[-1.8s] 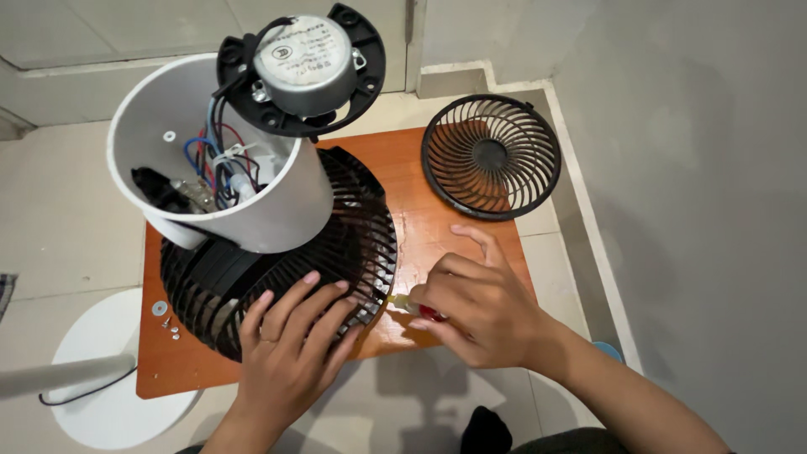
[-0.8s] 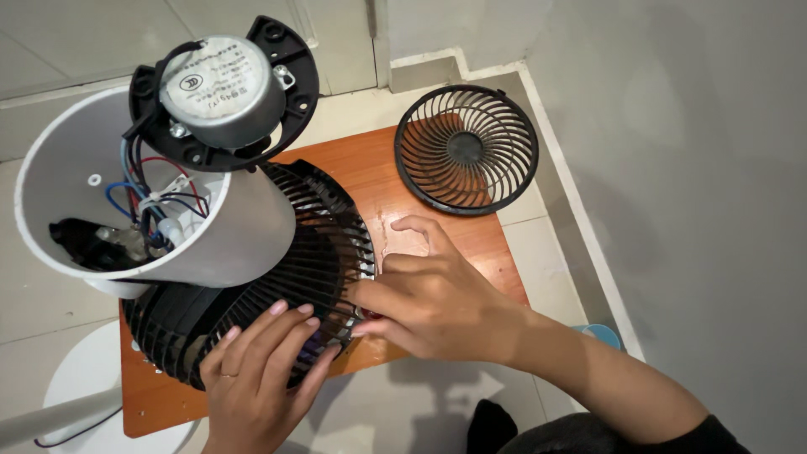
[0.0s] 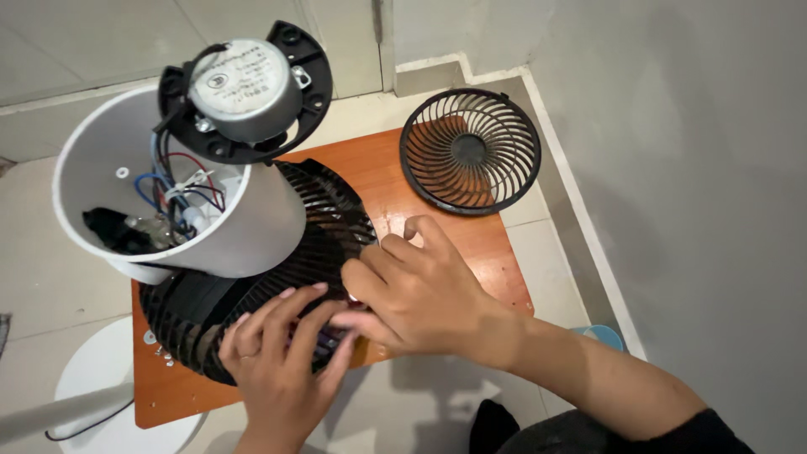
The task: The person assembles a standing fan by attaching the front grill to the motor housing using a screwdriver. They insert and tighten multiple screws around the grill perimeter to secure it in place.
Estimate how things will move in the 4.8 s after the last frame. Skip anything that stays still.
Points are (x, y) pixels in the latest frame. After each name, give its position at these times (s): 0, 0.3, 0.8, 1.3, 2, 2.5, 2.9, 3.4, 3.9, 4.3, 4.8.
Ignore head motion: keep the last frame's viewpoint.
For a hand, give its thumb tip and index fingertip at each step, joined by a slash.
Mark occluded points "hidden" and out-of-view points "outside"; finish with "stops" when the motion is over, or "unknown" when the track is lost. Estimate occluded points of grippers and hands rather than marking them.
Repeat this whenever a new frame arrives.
red and yellow screwdriver: (354, 303) (357, 302) (350, 311) (344, 317) (340, 319) (348, 310) (342, 317) (342, 321) (350, 312) (348, 319) (349, 312)
left hand: (349, 330)/(329, 304) (366, 315)/(340, 304) (356, 320)/(344, 299) (360, 318)/(337, 296) (347, 322)/(340, 301) (351, 320)/(339, 300) (353, 320)/(340, 297) (348, 325)/(343, 301) (349, 325)/(343, 303) (342, 325)/(335, 291) (351, 318)/(341, 306)
right hand: (335, 316)/(367, 284) (359, 315)/(342, 284) (363, 331)/(342, 286) (354, 333)/(356, 307) (348, 333)/(342, 305) (324, 331)/(363, 295) (349, 336)/(348, 307) (340, 340)/(347, 303) (337, 343)/(358, 298) (336, 336)/(355, 306) (330, 335)/(362, 297)

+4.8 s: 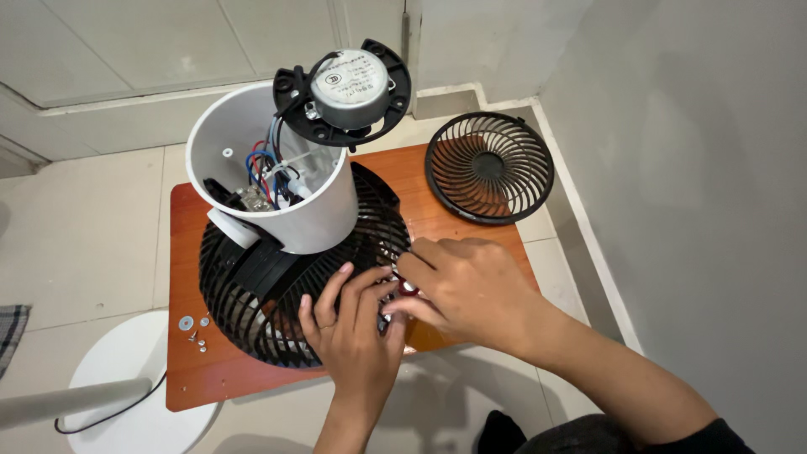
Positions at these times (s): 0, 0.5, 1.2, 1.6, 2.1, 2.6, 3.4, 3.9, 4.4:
red and yellow screwdriver: (406, 289) (404, 296) (402, 297) (398, 292) (397, 288) (399, 289) (392, 297) (442, 262) (444, 289)
fan head with white housing and black grill: (299, 232) (298, 234) (298, 237) (291, 240) (291, 247) (291, 247) (291, 247) (295, 243) (305, 233)
silver motor on black bracket: (347, 92) (347, 92) (347, 92) (347, 92) (347, 92) (347, 92) (347, 92) (351, 105) (375, 111)
small silver screw: hidden hidden hidden hidden (194, 361) (202, 352) (244, 378) (288, 364) hidden
left hand: (398, 300)/(391, 288) (398, 306)/(393, 284) (384, 315)/(391, 285) (385, 313)/(383, 287) (203, 371)/(175, 360) (205, 362)/(195, 363) (245, 383)/(241, 373) (301, 359)/(296, 357) (267, 328)/(268, 325)
right hand: (389, 309)/(417, 276) (403, 310)/(414, 285) (393, 312)/(410, 290) (391, 308)/(410, 285) (382, 307)/(406, 289) (388, 301)/(408, 289) (379, 314)/(393, 296) (419, 221)/(434, 230) (415, 272)/(441, 264)

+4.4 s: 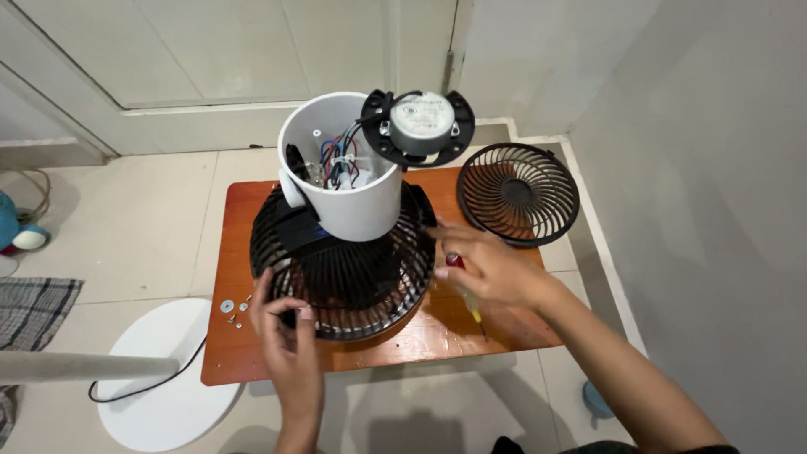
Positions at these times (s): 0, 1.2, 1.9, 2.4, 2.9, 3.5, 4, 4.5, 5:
red and yellow screwdriver: (465, 290) (496, 281) (490, 299) (496, 297) (507, 272) (513, 240) (490, 221) (493, 219) (494, 228)
silver motor on black bracket: (421, 125) (430, 155) stops
small silver screw: hidden (366, 329) (385, 332) (391, 329) (421, 297) hidden hidden hidden hidden
left hand: (305, 308)/(306, 306) (371, 335)/(361, 322) (384, 338)/(380, 326) (392, 335)/(382, 322) (414, 307)/(407, 294) (450, 257)/(447, 227) (440, 241)/(446, 197) (432, 271)/(441, 226) (344, 324)/(342, 306)
right hand: (440, 272)/(465, 268) (534, 257)/(521, 253) (533, 292)/(525, 273) (542, 289)/(532, 268) (541, 272)/(537, 252) (527, 253)/(530, 230) (493, 231)/(497, 213) (500, 221)/(504, 208) (510, 230)/(509, 216)

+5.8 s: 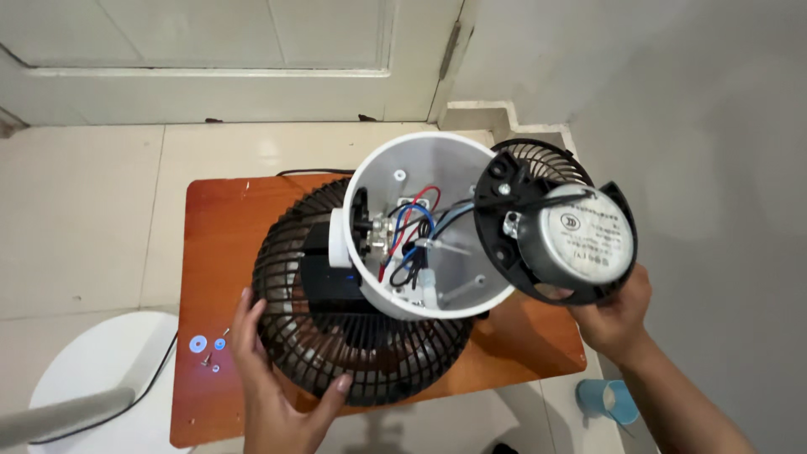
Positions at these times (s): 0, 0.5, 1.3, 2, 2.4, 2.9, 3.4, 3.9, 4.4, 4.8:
fan head with white housing and black grill: (385, 271) (359, 286) (322, 315) (342, 311) (358, 300) (370, 295) (398, 267) (403, 259) stops
silver motor on black bracket: (567, 233) (525, 278) (479, 353) (506, 337) (521, 320) (534, 308) (558, 265) (556, 251) (556, 251) (592, 257)
left hand: (348, 369)/(255, 299) (297, 362)/(256, 323) (203, 342)/(195, 317) (229, 339)/(225, 319) (249, 332)/(248, 315) (259, 325)/(267, 312) (367, 342)/(287, 294) (378, 346)/(304, 299) (510, 368)/(497, 275) (623, 273)/(639, 142)
right hand: (560, 280)/(559, 270) (561, 315)/(561, 297) (537, 336)/(540, 302) (539, 335)/(539, 299) (540, 341)/(537, 304) (539, 350)/(530, 312) (538, 355)/(526, 316) (537, 356)/(524, 317) (501, 316)/(500, 284) (505, 301)/(520, 258)

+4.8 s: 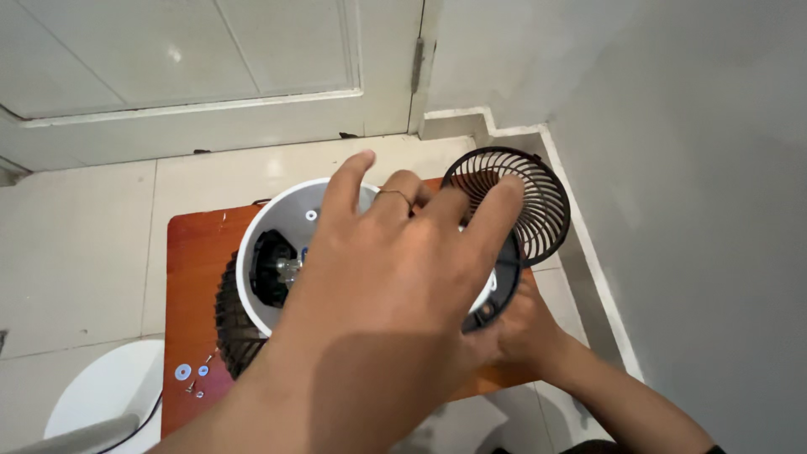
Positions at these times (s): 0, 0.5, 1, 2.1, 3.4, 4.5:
red and yellow screwdriver: hidden (457, 315) (458, 313) (462, 300) (532, 281) (535, 276)
fan head with white housing and black grill: (284, 284) (284, 284) (284, 284) (320, 305) (320, 305) (302, 286)
silver motor on black bracket: (489, 284) (396, 146) (296, 128) (287, 147) (287, 147) (262, 116)
left hand: (508, 300)/(502, 175) (444, 170)/(367, 94) (347, 101)/(246, 138) (436, 385)/(430, 338) (426, 367)/(431, 334) (419, 292)/(415, 281)
right hand: (439, 324)/(448, 281) (439, 325)/(468, 314) (441, 322)/(469, 311) (467, 314)/(453, 290) (547, 265)/(546, 256) (519, 256)/(520, 259)

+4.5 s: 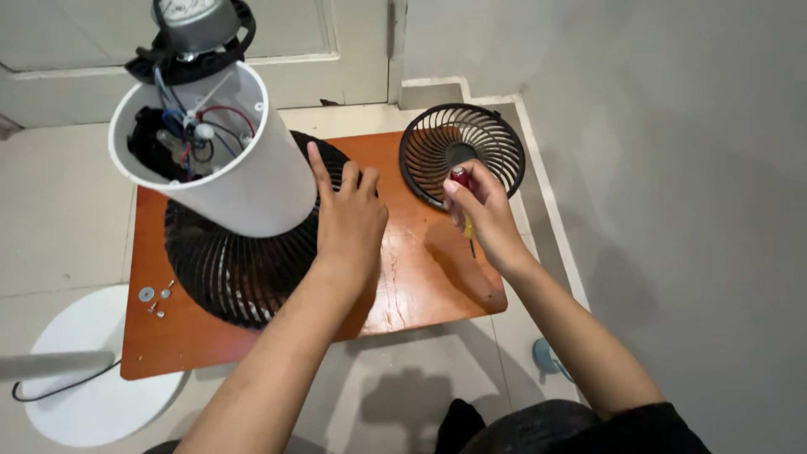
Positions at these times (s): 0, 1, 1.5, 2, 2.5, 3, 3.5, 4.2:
red and yellow screwdriver: (464, 202) (457, 204) (456, 204) (456, 203) (455, 203) (458, 203) (443, 229) (438, 232)
left hand: (362, 221)/(361, 213) (362, 230)/(361, 215) (362, 226)/(359, 213) (359, 228)/(359, 213) (362, 224)/(360, 210) (358, 217)/(361, 194) (391, 253)/(384, 237) (385, 250)/(381, 233)
right hand: (449, 182)/(452, 187) (439, 195)/(444, 197) (440, 196)/(445, 199) (439, 196)/(443, 197) (439, 196)/(441, 197) (440, 195)/(444, 197) (413, 234)/(404, 230) (408, 241)/(405, 241)

